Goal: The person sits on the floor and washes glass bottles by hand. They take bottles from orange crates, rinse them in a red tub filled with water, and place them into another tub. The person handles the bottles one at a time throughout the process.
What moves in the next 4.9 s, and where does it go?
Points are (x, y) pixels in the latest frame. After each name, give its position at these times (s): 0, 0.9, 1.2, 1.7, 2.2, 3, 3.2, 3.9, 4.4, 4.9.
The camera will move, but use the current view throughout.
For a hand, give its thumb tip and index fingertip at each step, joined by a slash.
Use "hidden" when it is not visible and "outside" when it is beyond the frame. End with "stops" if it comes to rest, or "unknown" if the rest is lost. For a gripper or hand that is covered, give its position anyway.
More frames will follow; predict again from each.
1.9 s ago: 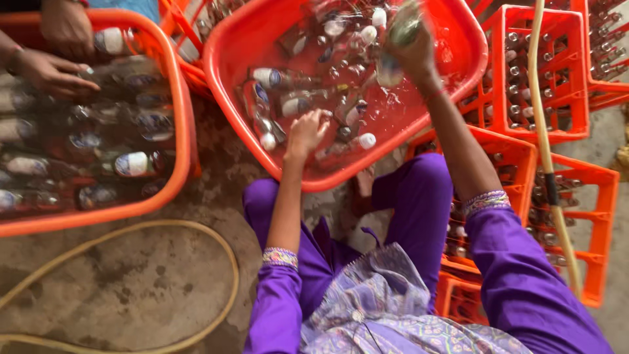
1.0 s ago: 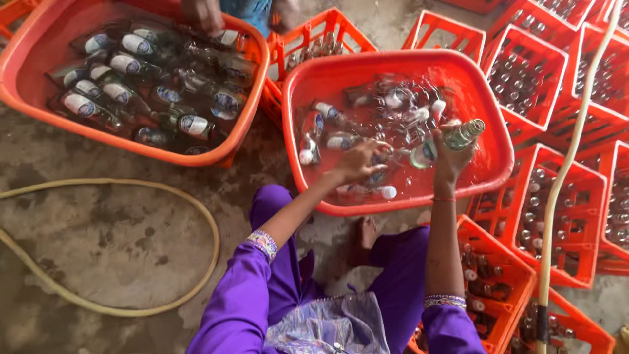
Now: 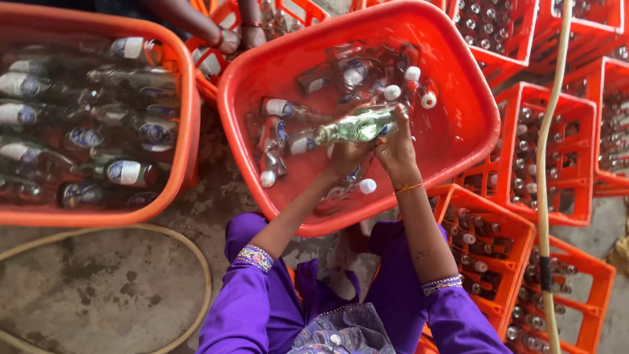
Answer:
greenish glass bottle with blue label: (360, 126) (414, 96) (416, 101) (413, 106) stops
left hand: (387, 145)/(372, 115) (350, 124)/(349, 120) (332, 119)/(353, 122) (328, 121)/(351, 125) (326, 120)/(348, 125) (323, 122)/(346, 127) (323, 122)/(346, 127) (327, 122)/(343, 128) (325, 122)/(344, 129) (325, 121)/(351, 131)
right hand: (404, 106)/(384, 101) (413, 93)/(465, 76) (417, 95)/(469, 83) (419, 96)/(463, 89) (417, 98)/(462, 90) (413, 98)/(459, 92) (413, 99)/(457, 93) (412, 99)/(455, 93) (416, 100)/(458, 94) (418, 100)/(458, 94)

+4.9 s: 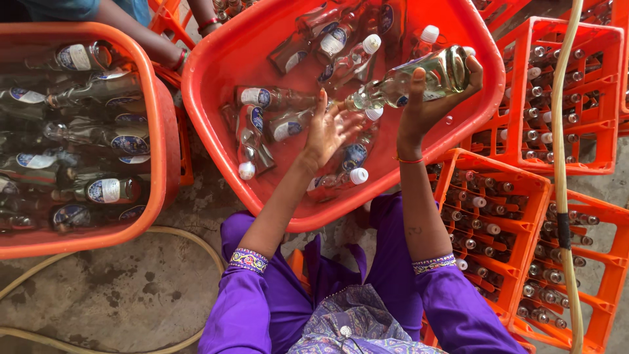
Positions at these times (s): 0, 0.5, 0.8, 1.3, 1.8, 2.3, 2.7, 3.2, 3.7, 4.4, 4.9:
left hand: (319, 96)/(350, 105) (324, 95)/(355, 104) (328, 99)/(354, 104) (331, 99)/(353, 104) stops

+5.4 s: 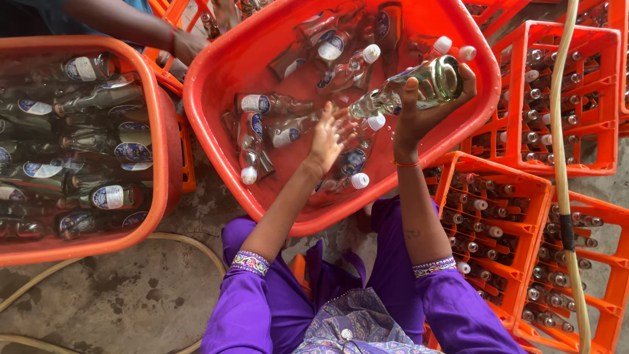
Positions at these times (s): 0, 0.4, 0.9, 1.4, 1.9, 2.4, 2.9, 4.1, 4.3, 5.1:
greenish glass bottle with blue label: (410, 88) (410, 87) (412, 87) (414, 87) (415, 86) (415, 89) (417, 89) (389, 84) (369, 58) (516, 308)
left hand: (324, 105)/(349, 111) (324, 103)/(349, 110) (322, 104)/(351, 110) (324, 104)/(351, 111) (326, 105)/(353, 112) (325, 105)/(354, 112) (323, 102)/(352, 111) (359, 128)/(349, 115) (355, 128)/(342, 107) (347, 133)/(344, 115)
right hand: (412, 80)/(460, 67) (415, 79)/(464, 67) (414, 80)/(462, 68) (418, 80)/(466, 69) (421, 80)/(469, 68) (420, 80)/(468, 69) (422, 81)/(469, 70) (393, 81)/(407, 60) (339, 94)/(361, 72) (509, 335)/(523, 320)

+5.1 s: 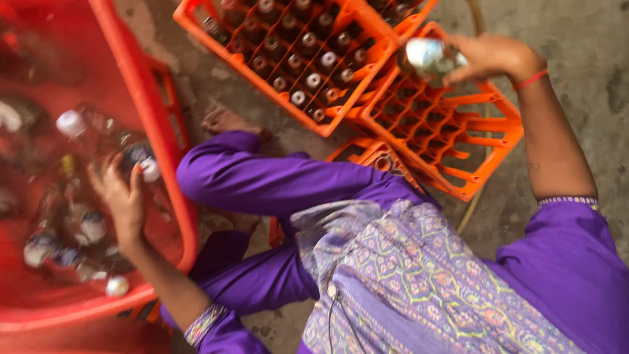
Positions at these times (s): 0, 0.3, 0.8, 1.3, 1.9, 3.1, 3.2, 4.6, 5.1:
greenish glass bottle with blue label: (432, 57) (405, 101) hidden hidden hidden hidden hidden hidden hidden
clear glass bottle with white cap: hidden hidden (127, 210) (139, 198) (155, 144) (170, 177) (169, 176) (167, 181) (165, 184)
left hand: (140, 168)/(122, 158) (132, 167)/(117, 155) (123, 166)/(123, 158) (140, 160)/(136, 157) (175, 119)/(153, 106) (149, 137)/(131, 144) (151, 137)/(139, 146) (153, 148)/(140, 157) (152, 154)/(143, 163)
right hand: (448, 87)/(449, 55) (411, 117)/(413, 99) (361, 118)/(369, 119) (352, 107)/(360, 107) (341, 105)/(351, 101) (147, 140)/(157, 121) (145, 148)/(153, 135) (140, 146)/(141, 143) (143, 146)/(146, 145)

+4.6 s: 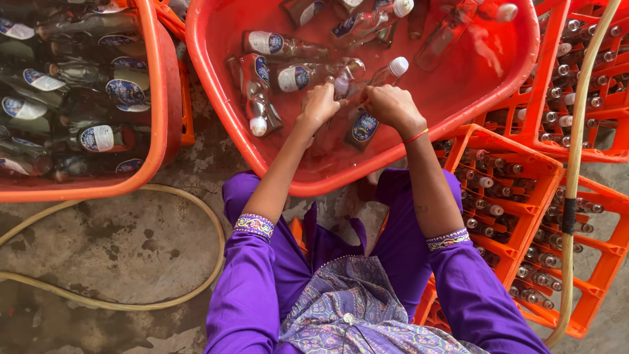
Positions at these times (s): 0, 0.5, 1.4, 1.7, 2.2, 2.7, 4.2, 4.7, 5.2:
clear glass bottle with white cap: (322, 124) (319, 122) (276, 155) (278, 155) (280, 158) (284, 158) (368, 63) (402, 63) (343, 105)
left hand: (347, 103)/(330, 93) (342, 104)/(326, 96) (292, 114)/(270, 112) (293, 121)/(270, 119) (291, 123)/(269, 117) (294, 124)/(274, 118) (269, 91)/(290, 94) (296, 90)/(306, 87) (328, 105)/(317, 86)
right hand: (367, 103)/(365, 101) (365, 104)/(362, 104) (304, 123)/(305, 121) (300, 125)/(303, 124) (295, 131)/(297, 128) (297, 128)/(299, 127) (342, 90)/(364, 51) (366, 83)/(388, 45) (339, 113)/(336, 81)

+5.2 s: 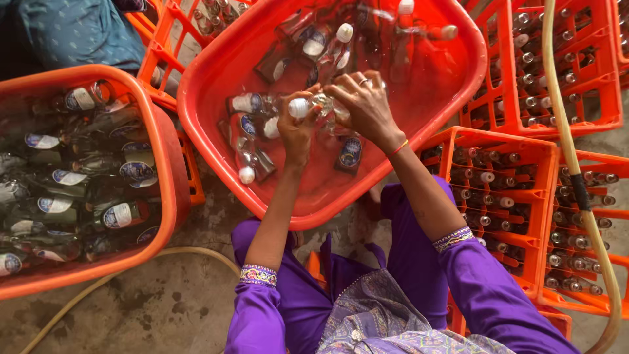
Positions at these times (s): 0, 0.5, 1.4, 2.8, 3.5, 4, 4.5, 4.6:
clear glass bottle with white cap: (336, 106) (343, 83) (387, 66) stops
left hand: (322, 108)/(311, 93) (298, 102)/(298, 90) (294, 102)/(327, 93) (296, 104)/(321, 95) stops
right hand: (335, 115)/(327, 87) (343, 84)/(364, 70) (368, 70)/(422, 47) (370, 70)/(426, 51) (367, 73)/(423, 53) (368, 73)/(426, 55) stops

